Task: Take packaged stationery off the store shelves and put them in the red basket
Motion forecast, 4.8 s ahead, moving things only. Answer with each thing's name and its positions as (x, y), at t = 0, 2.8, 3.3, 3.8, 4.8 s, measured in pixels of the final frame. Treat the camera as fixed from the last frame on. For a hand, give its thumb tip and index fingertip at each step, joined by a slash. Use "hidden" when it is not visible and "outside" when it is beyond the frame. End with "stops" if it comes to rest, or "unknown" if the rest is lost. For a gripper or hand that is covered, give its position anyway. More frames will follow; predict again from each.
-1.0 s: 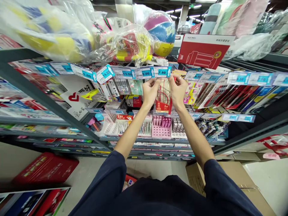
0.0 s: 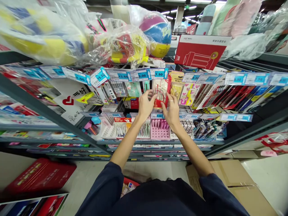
clear multipack of pens: hidden hidden (126, 192) (130, 204) outside
right hand: (164, 104)/(166, 92) outside (123, 202)/(127, 193) unknown

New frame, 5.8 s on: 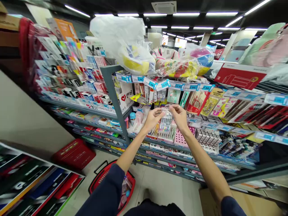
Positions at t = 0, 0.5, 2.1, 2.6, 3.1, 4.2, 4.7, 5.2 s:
clear multipack of pens: (166, 123) (162, 104) (162, 97) (163, 101) hidden hidden hidden hidden
left hand: (166, 114)/(164, 111) (161, 94)/(161, 94) (158, 92)/(158, 90) (159, 99)/(162, 93) (161, 100)/(162, 93) (158, 90)/(158, 93) stops
right hand: (170, 108)/(170, 109) (166, 92)/(165, 92) (163, 86)/(162, 86) unknown

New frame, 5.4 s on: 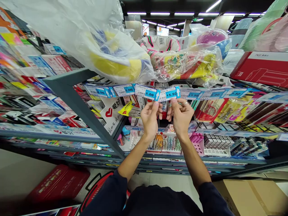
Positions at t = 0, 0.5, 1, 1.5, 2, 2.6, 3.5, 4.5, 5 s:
left hand: (158, 102)/(158, 105) (156, 99)/(157, 102) (156, 99)/(157, 101) (150, 103)/(152, 105) (160, 103)/(160, 104) (159, 101)/(159, 105) (158, 147)/(160, 151) (198, 115)/(194, 108) (183, 108)/(173, 97)
right hand: (172, 98)/(171, 102) (169, 91)/(165, 82) (162, 91)/(160, 85) (174, 106)/(172, 95) (165, 100)/(162, 87) (166, 92)/(161, 83) (173, 150)/(172, 148) (204, 118)/(203, 108) (185, 109)/(188, 96)

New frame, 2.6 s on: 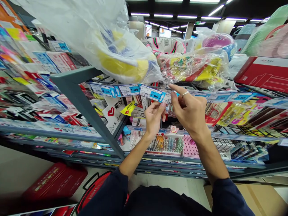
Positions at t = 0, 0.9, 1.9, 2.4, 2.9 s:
left hand: (165, 103)/(164, 106) (160, 149)/(162, 153) (202, 118)/(198, 111) (186, 110)/(176, 99) (185, 110)/(176, 97)
right hand: (173, 94)/(168, 85) (176, 152)/(174, 150) (208, 121)/(207, 111) (189, 111)/(192, 99) (190, 106)/(193, 97)

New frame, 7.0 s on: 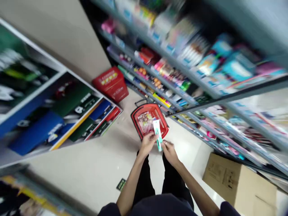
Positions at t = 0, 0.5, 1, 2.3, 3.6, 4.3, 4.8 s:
slim mint-green pen pack: (158, 134) outside outside hidden hidden hidden hidden
left hand: (159, 135)/(159, 135) outside unknown
right hand: (163, 143)/(162, 149) outside outside unknown

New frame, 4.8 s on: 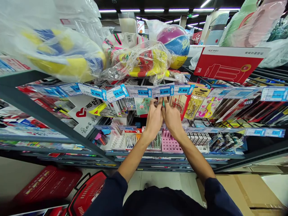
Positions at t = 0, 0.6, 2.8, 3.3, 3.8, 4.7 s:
blue and yellow stationery pack: hidden hidden (88, 202) (100, 197) (87, 204) outside
left hand: (164, 108)/(166, 98) (158, 100)/(158, 101) unknown
right hand: (162, 107)/(163, 97) (176, 99)/(172, 99) outside (105, 201)/(108, 199) unknown

